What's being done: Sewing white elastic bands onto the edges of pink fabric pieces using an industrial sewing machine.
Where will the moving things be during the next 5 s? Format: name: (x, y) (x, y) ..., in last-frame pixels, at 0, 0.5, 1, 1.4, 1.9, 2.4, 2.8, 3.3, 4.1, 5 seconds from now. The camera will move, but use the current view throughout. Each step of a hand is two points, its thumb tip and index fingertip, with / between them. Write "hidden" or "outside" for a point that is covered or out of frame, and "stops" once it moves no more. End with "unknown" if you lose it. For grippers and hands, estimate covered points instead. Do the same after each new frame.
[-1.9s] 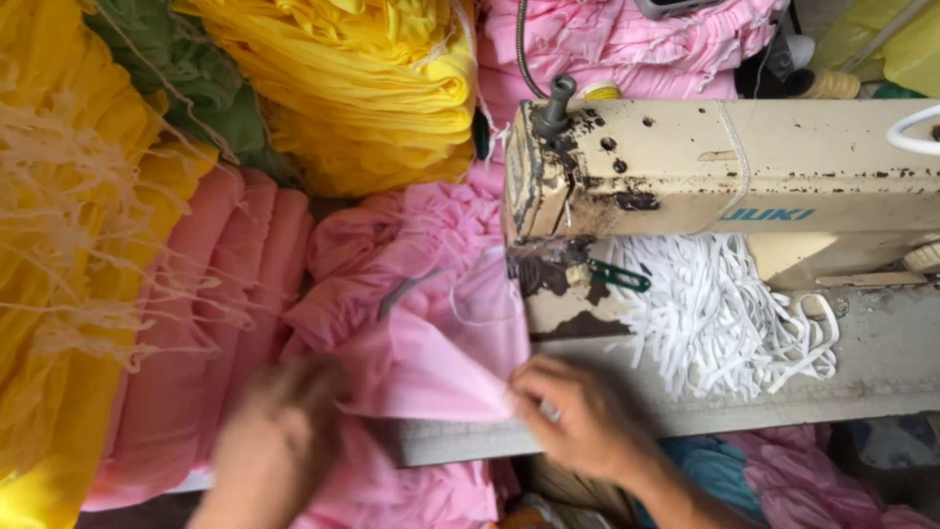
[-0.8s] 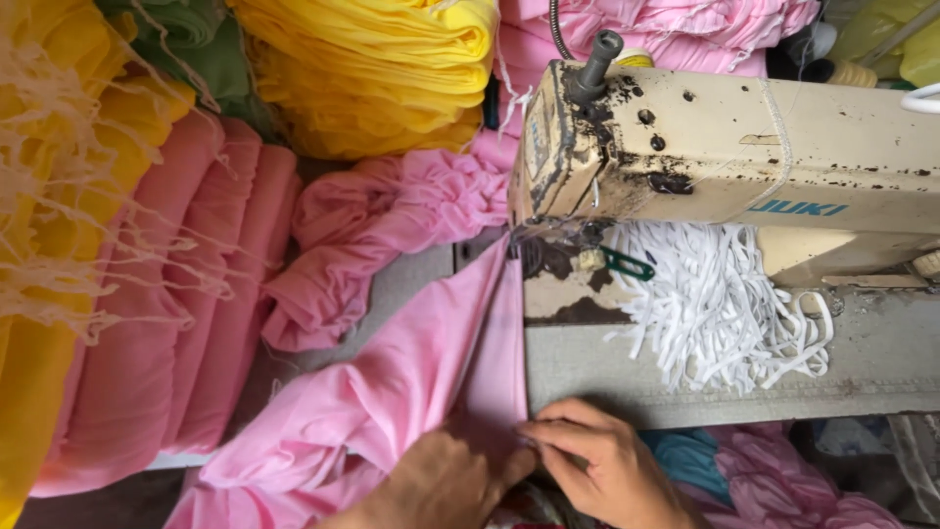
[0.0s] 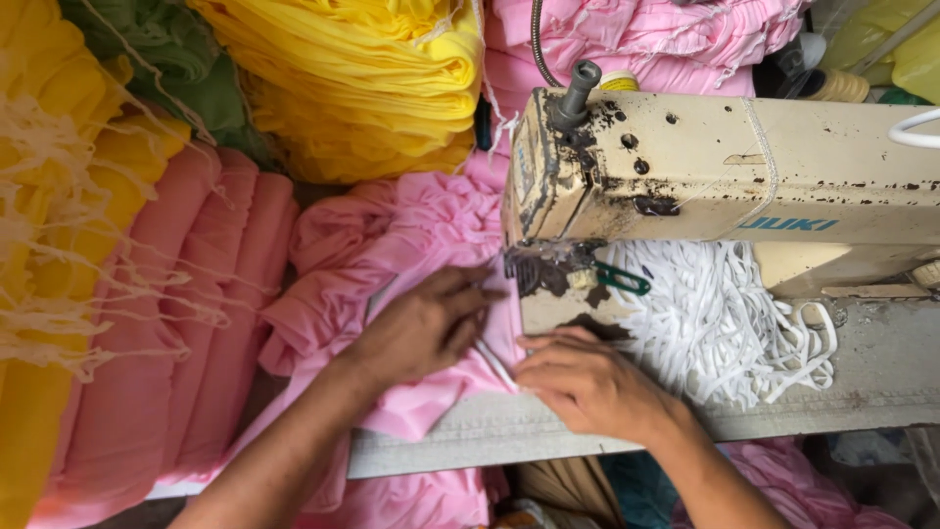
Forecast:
pink fabric piece: (411, 385) (416, 363) (438, 391) (414, 387) (405, 387) (394, 332) (402, 364) (437, 386) (399, 342) (388, 344)
white elastic band: (495, 366) (469, 308) (478, 348) (485, 379) (469, 372) (502, 377) (484, 307) (485, 402) (493, 432) (496, 355)
left hand: (478, 318)/(505, 295) (438, 348)/(434, 327) (495, 343)/(500, 324) (530, 505)/(539, 452) (530, 480)/(481, 478) (496, 347)/(523, 324) (457, 332)/(461, 308) (512, 318)/(490, 304) (476, 378)/(509, 344) (480, 307)/(454, 318)
right hand: (530, 389)/(516, 382) (504, 350)/(489, 317) (529, 458)/(535, 463) (546, 438)/(540, 416) (534, 468)/(526, 460) (534, 403)/(516, 396) (518, 312)/(502, 304) (503, 452)/(508, 444) (513, 463)/(508, 459) (494, 367)/(487, 323)

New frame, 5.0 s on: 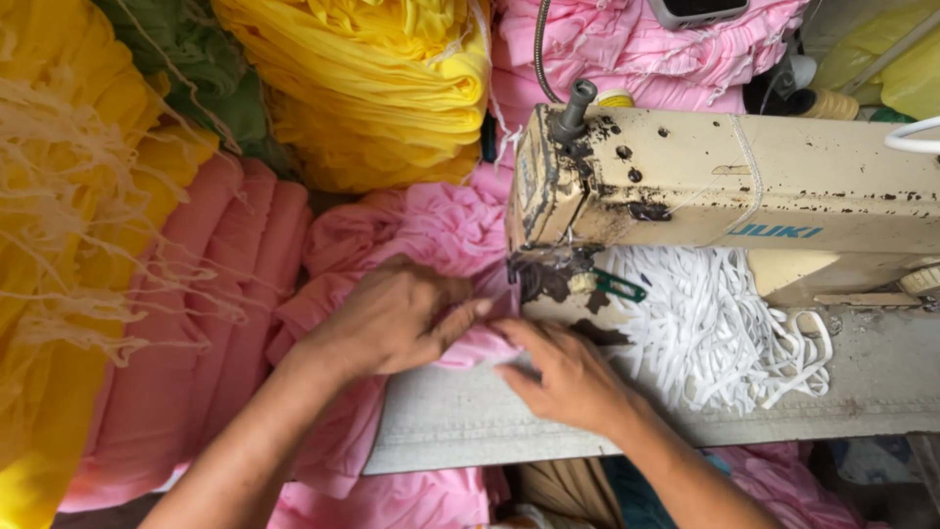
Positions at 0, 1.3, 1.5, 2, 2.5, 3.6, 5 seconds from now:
pink fabric piece: (397, 345) (387, 371) (381, 349) (409, 361) (400, 381) (389, 345) (373, 302)
left hand: (485, 310)/(460, 322) (490, 376)/(518, 346) (498, 340)/(515, 318) (470, 464)/(471, 450) (494, 380)/(536, 343) (494, 375)/(519, 341) outside/(451, 498)
right hand: (497, 370)/(491, 328) (528, 434)/(518, 432) (524, 388)/(516, 384) (531, 412)/(506, 391) (551, 511)/(543, 504) (522, 427)/(513, 426) outside/(476, 489)

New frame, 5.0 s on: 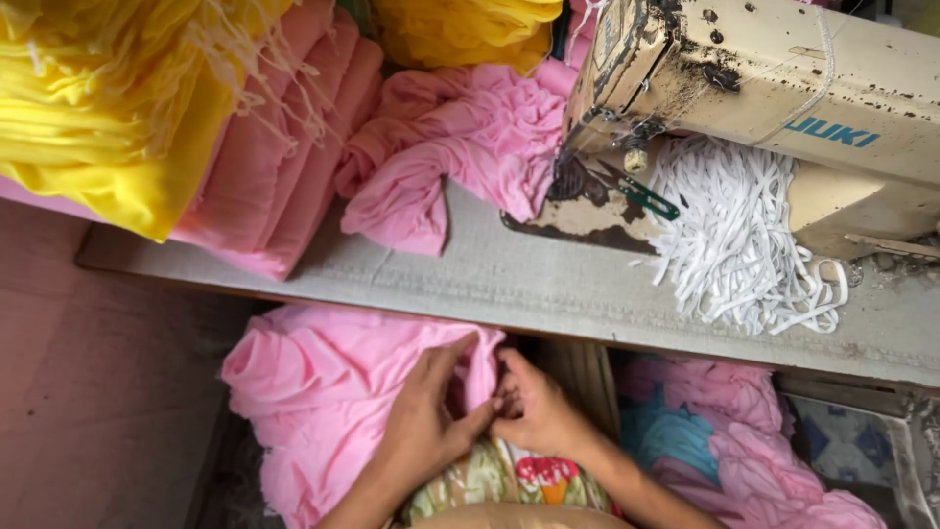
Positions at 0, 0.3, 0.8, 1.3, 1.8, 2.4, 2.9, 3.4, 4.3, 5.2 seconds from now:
pink fabric piece: (419, 367) (416, 367) (423, 381) (486, 344) (541, 312) (544, 273) (548, 298) (543, 289) stops
white elastic band: hidden hidden hidden hidden hidden hidden (580, 249) (525, 282) (522, 325) (563, 211)
left hand: (493, 404)/(473, 337) (468, 399)/(477, 386) (402, 422)/(393, 355) (599, 510)/(543, 493) (542, 208)/(549, 197) (543, 142)/(544, 142) (593, 219)/(608, 221) (395, 280)/(407, 281) (526, 287)/(538, 254) (560, 177)/(562, 175)
right hand: (488, 420)/(487, 357) (472, 437)/(470, 384) (511, 375)/(519, 374) (686, 498)/(722, 516) (599, 219)/(612, 220) (648, 166)/(662, 179) (579, 269)/(581, 271) (654, 294)/(649, 284) (564, 297)/(559, 291) (579, 188)/(572, 185)

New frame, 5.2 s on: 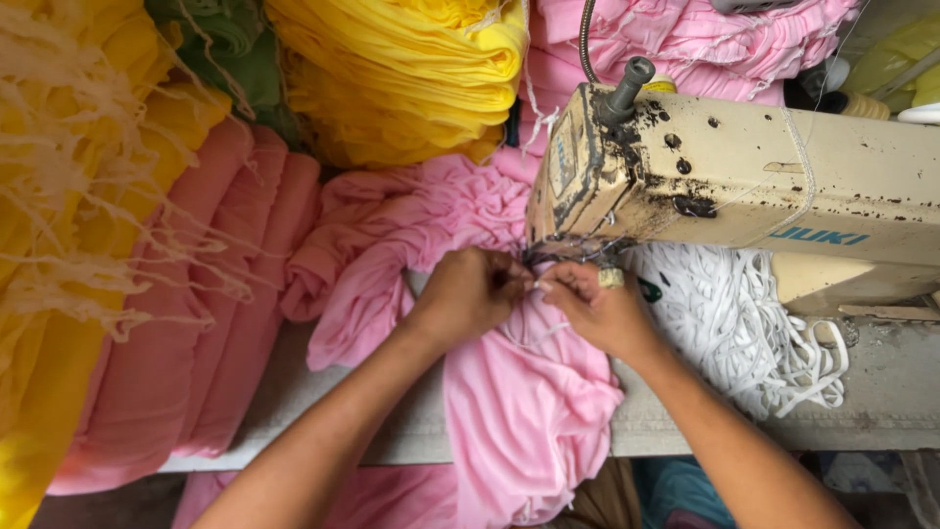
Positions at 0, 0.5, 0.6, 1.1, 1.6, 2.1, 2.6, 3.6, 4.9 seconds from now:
pink fabric piece: (529, 397) (532, 399) (532, 398) (531, 389) (531, 390) (544, 400) (522, 388) (480, 383) (499, 378)
white elastic band: (535, 316) (535, 309) (533, 329) (529, 303) (531, 302) (563, 295) (545, 293) (518, 296) (516, 290)
green thread snips: (645, 289) (645, 289) (645, 289) (645, 289) (645, 289) (645, 289) (637, 282) (620, 287) (550, 361)
left hand: (527, 285)/(528, 277) (523, 304)/(520, 287) (518, 295)/(516, 273) (496, 293)/(518, 280) (506, 281)/(517, 282) (573, 318)/(542, 259) (543, 306)/(548, 268) (498, 311)/(525, 287) (539, 452)/(536, 441)
right hand: (549, 287)/(541, 284) (538, 302)/(543, 294) (540, 298)/(552, 280) (564, 297)/(535, 296) (571, 284)/(559, 268) (843, 309)/(848, 305) (627, 286)/(636, 264) (598, 297)/(616, 265) (555, 374)/(547, 357)

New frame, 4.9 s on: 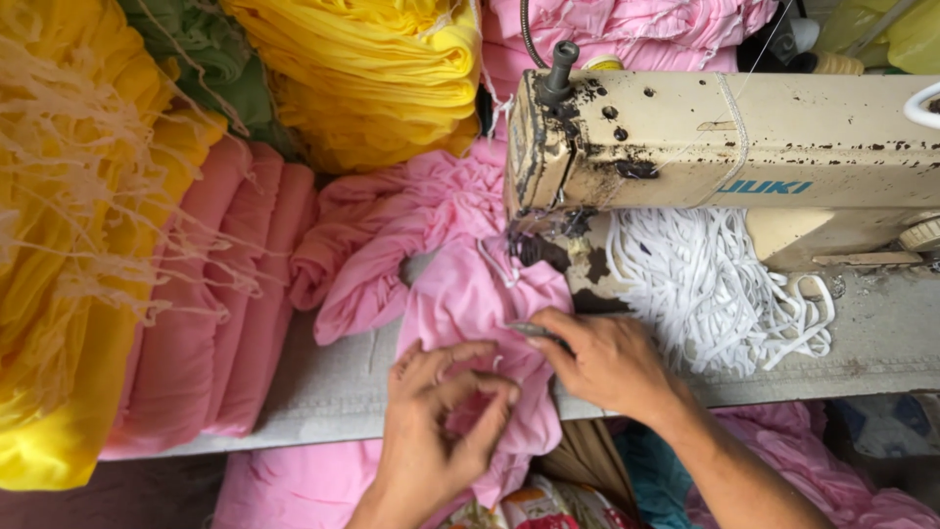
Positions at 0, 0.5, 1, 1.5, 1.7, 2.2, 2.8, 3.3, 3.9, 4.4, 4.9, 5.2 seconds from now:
pink fabric piece: (477, 338) (478, 343) (400, 328) (416, 337) (414, 344) (388, 327) (391, 303) (420, 300) (417, 317) (391, 323) (429, 345) (396, 319)
white elastic band: (499, 267) (499, 267) (489, 254) (488, 320) (484, 321) (499, 386) (495, 317) (483, 267) (501, 295) (520, 376) (507, 384) (499, 389)
green thread snips: (540, 332) (636, 292) stops
left hand: (516, 398)/(515, 391) (478, 441)/(495, 421) (492, 313)/(507, 277) (517, 444)/(546, 396) (510, 465)/(538, 409) (486, 334)/(515, 301) (479, 278)/(500, 260) (453, 281)/(459, 260) (523, 410)/(478, 414) (500, 356)/(490, 346) (526, 490)/(541, 415) (481, 348)/(519, 318)
right hand: (541, 340)/(533, 325) (560, 335)/(562, 323) (495, 424)/(504, 413) (546, 384)/(546, 335) (543, 407)/(542, 340) (520, 401)/(505, 398) (519, 328)/(508, 329) (512, 312)/(506, 280) (546, 388)/(546, 417) (551, 384)/(548, 420) (544, 412)/(515, 392) (522, 400)/(509, 398)

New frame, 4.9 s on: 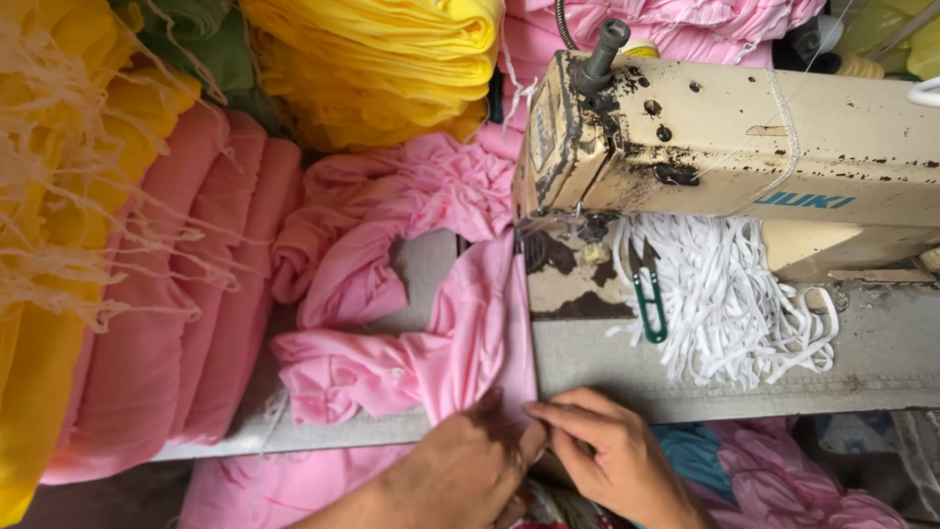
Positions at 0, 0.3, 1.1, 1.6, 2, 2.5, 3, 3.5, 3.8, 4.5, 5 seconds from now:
pink fabric piece: (433, 353) (397, 326) (433, 303) (449, 340) (419, 347) (396, 331) (380, 300) (385, 285) (421, 346) (396, 333) (368, 291)
white elastic band: (511, 391) (503, 396) (494, 275) (507, 365) (497, 313) (503, 405) (501, 321) (499, 325) (498, 327) hidden hidden
left hand: (529, 506)/(547, 426) (485, 354)/(527, 323) (464, 324)/(469, 290) (504, 311)/(514, 289) (519, 481)/(543, 413) (502, 350)/(536, 321) (489, 306)/(512, 285) (517, 300)/(469, 322) (548, 470)/(532, 419) (500, 352)/(533, 324) (498, 294)/(510, 280)
right hand: (552, 426)/(523, 404) (531, 414)/(516, 411) (516, 307)/(501, 286) (514, 424)/(520, 417) (545, 414)/(533, 375) (528, 425)/(514, 421) (529, 330)/(514, 328) (492, 389)/(501, 378) (553, 405)/(554, 435) (538, 418)/(527, 414) (533, 332)/(520, 327)

